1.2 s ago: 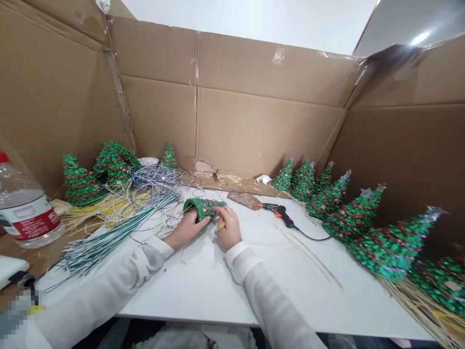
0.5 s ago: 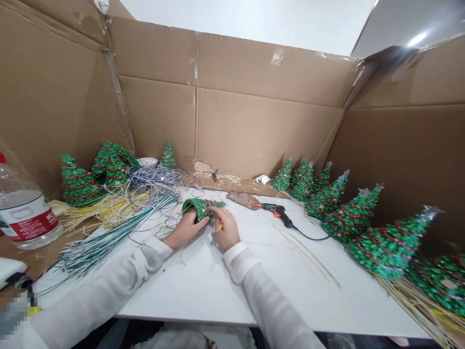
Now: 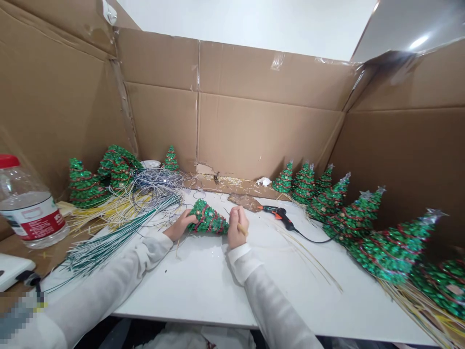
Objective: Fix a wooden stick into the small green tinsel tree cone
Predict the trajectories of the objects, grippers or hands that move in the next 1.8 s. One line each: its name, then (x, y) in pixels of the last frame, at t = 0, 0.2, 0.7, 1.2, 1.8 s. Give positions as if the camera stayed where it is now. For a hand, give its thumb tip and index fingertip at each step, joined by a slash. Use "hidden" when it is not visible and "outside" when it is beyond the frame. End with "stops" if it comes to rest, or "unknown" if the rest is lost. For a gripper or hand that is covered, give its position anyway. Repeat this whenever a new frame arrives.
short wooden stick: (241, 230) (236, 229) (239, 225) (235, 223) (230, 221)
left hand: (194, 218)/(195, 218) (195, 218)/(194, 219) (196, 219)/(195, 220) (203, 217)/(203, 218) (204, 217)/(206, 218)

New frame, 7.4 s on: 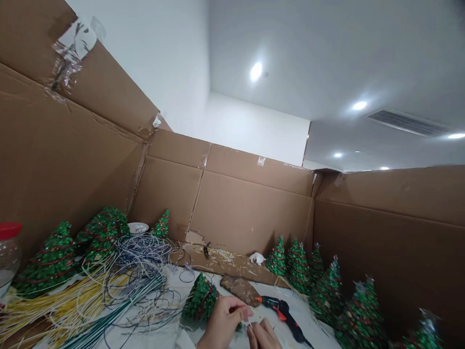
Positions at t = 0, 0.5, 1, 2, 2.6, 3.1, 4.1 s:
short wooden stick: hidden (250, 309) (266, 241) (323, 257) (243, 257) (254, 254) (256, 247)
thin pale straw strip: hidden hidden (253, 226) (276, 247) (277, 250) (288, 263) hidden
left hand: (251, 309)/(252, 315) (249, 274)/(246, 263) (250, 235)/(251, 243) (262, 258)/(265, 264) (247, 248)/(246, 256) (236, 240)/(235, 245) (243, 232)/(238, 241)

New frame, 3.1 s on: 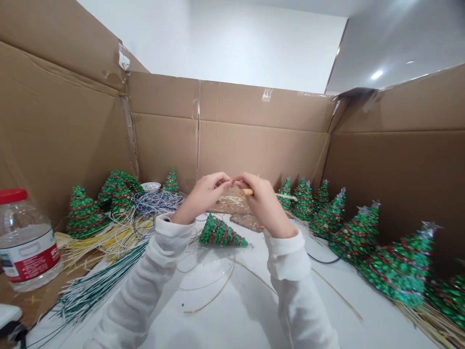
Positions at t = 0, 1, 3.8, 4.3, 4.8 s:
short wooden stick: (248, 192) (249, 185) (254, 242) (238, 249) (230, 248)
left hand: (230, 182)/(231, 188) (234, 174)/(231, 183) unknown
right hand: (241, 183)/(234, 187) (236, 179)/(237, 186) (249, 226)/(245, 230) (233, 237)/(232, 240) (231, 237)/(230, 242)

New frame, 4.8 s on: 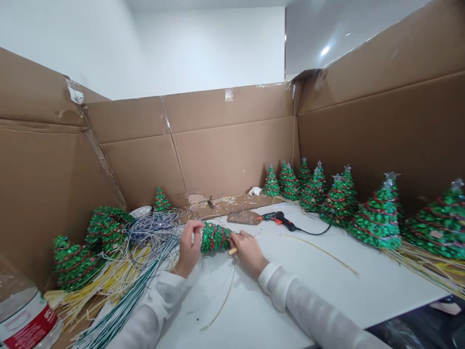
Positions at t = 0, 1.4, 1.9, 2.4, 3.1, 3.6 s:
short wooden stick: (232, 251) (230, 248) (229, 246) (236, 242) (239, 238) (233, 242)
left hand: (199, 232)/(203, 229) (215, 236)/(219, 234) (223, 237)/(225, 237) (221, 236)/(222, 233) (220, 238)/(224, 235) (224, 239)/(227, 235)
right hand: (231, 241)/(231, 245) (235, 246)/(227, 237) (236, 244)/(228, 233) (242, 239)/(229, 226) (246, 238)/(235, 227) (240, 239)/(228, 229)

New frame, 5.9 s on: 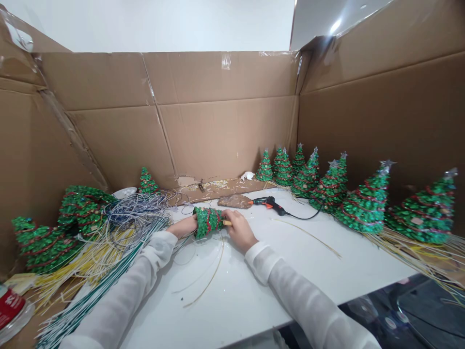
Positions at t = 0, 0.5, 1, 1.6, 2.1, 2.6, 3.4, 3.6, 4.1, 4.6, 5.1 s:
short wooden stick: (227, 223) (226, 223) (225, 223) (223, 226) (225, 225) (227, 221) (223, 225) (223, 225) (225, 227) (262, 205) (271, 207)
left hand: (211, 223)/(215, 216) (214, 223)/(217, 215) (214, 213)/(220, 216) (200, 225)/(202, 229) (183, 228)/(184, 233) (178, 234)/(183, 236) (193, 231)/(198, 233) (197, 226)/(201, 229) (201, 226)/(201, 237) (199, 230)/(204, 232) (199, 229)/(203, 227)
right hand: (232, 225)/(221, 219) (230, 224)/(220, 216) (230, 223)/(220, 215) (225, 225)/(214, 211) (229, 226)/(216, 215) (227, 221)/(220, 216) (221, 221)/(221, 225) (222, 220)/(222, 225) (223, 223)/(224, 226) (259, 202)/(259, 203) (267, 207)/(275, 206)

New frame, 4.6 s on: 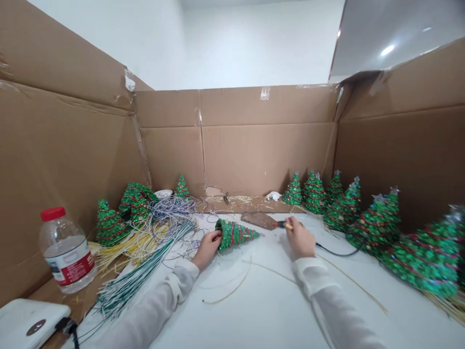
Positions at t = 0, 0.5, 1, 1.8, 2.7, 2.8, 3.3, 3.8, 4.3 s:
short wooden stick: (288, 226) (298, 230) (278, 228) (275, 231) (296, 226) (303, 226) (298, 229) (258, 243) (259, 243)
black and orange glue gun: (285, 224) (294, 224) (266, 215) (263, 219) (290, 215) (300, 217) (295, 224) (300, 227) (300, 227)
right hand: (285, 222)/(284, 222) (293, 229)/(302, 230) (270, 224)/(272, 216) (274, 229)/(268, 218) (290, 222)/(295, 218) (297, 223)/(304, 221) (292, 225)/(298, 221) (255, 234)/(249, 232) (255, 234)/(249, 234)

